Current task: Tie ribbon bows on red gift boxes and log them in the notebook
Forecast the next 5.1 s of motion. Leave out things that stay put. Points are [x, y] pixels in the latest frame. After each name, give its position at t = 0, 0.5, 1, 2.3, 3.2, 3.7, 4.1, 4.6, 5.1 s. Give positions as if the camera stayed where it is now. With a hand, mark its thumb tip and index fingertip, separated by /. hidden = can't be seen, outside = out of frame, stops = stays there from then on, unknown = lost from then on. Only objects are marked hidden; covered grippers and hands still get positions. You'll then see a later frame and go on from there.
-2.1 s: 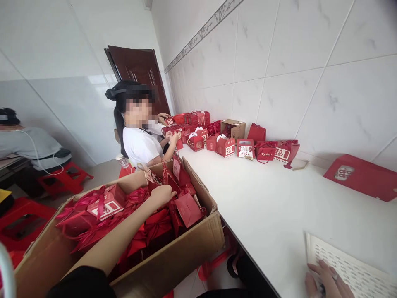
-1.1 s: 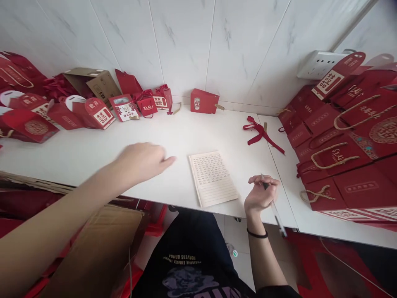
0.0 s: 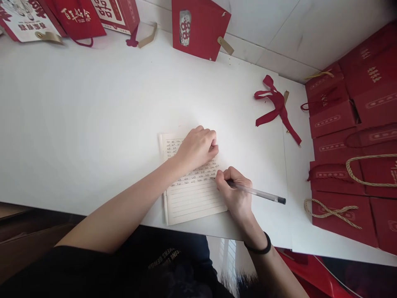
clear pen with black tip: [253, 191] [254, 190] [257, 189] [243, 179] [258, 173] hidden hidden hidden hidden
red gift box with oval window and gold ribbon: [198, 27] [198, 27] [198, 27] [191, 11] [225, 63] hidden hidden hidden hidden
left hand: [212, 145]/[210, 150] [212, 146]/[211, 150] [213, 146]/[211, 150] [179, 59]/[189, 36] [210, 21]/[199, 30] unknown
right hand: [219, 173]/[229, 188] [223, 173]/[232, 188] [225, 172]/[235, 188] [253, 161]/[234, 164] [263, 146]/[250, 143] unknown

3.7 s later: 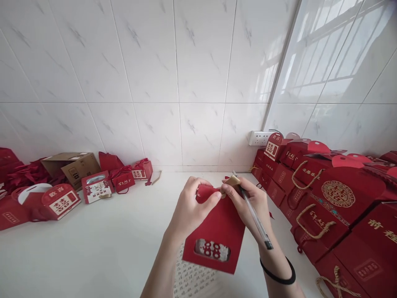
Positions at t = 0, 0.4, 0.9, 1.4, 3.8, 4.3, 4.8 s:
clear pen with black tip: [254, 214] [255, 221] [264, 220] [258, 222] hidden hidden [255, 217]
red gift box with oval window and gold ribbon: [215, 232] [221, 226] [228, 228] [226, 229] [216, 216] [209, 222] [218, 241]
left hand: [216, 192]/[210, 195] [222, 196]/[218, 201] [222, 196]/[230, 191] [217, 199]/[228, 183] [223, 216]/[236, 192] [218, 218]/[240, 196] [217, 211]/[230, 196]
right hand: [225, 186]/[225, 193] [223, 188]/[231, 198] [232, 188]/[236, 193] [228, 192]/[230, 195] unknown

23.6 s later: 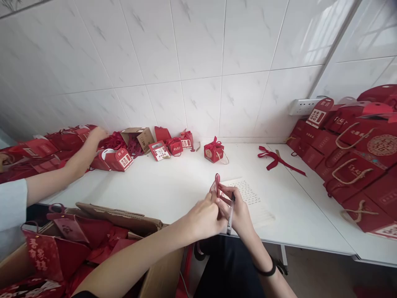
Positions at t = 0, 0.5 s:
clear pen with black tip: [231, 214] [245, 216]
red gift box with cartoon couple: [217, 197] [217, 209]
left hand: [220, 216]/[222, 209] [213, 187]/[213, 183]

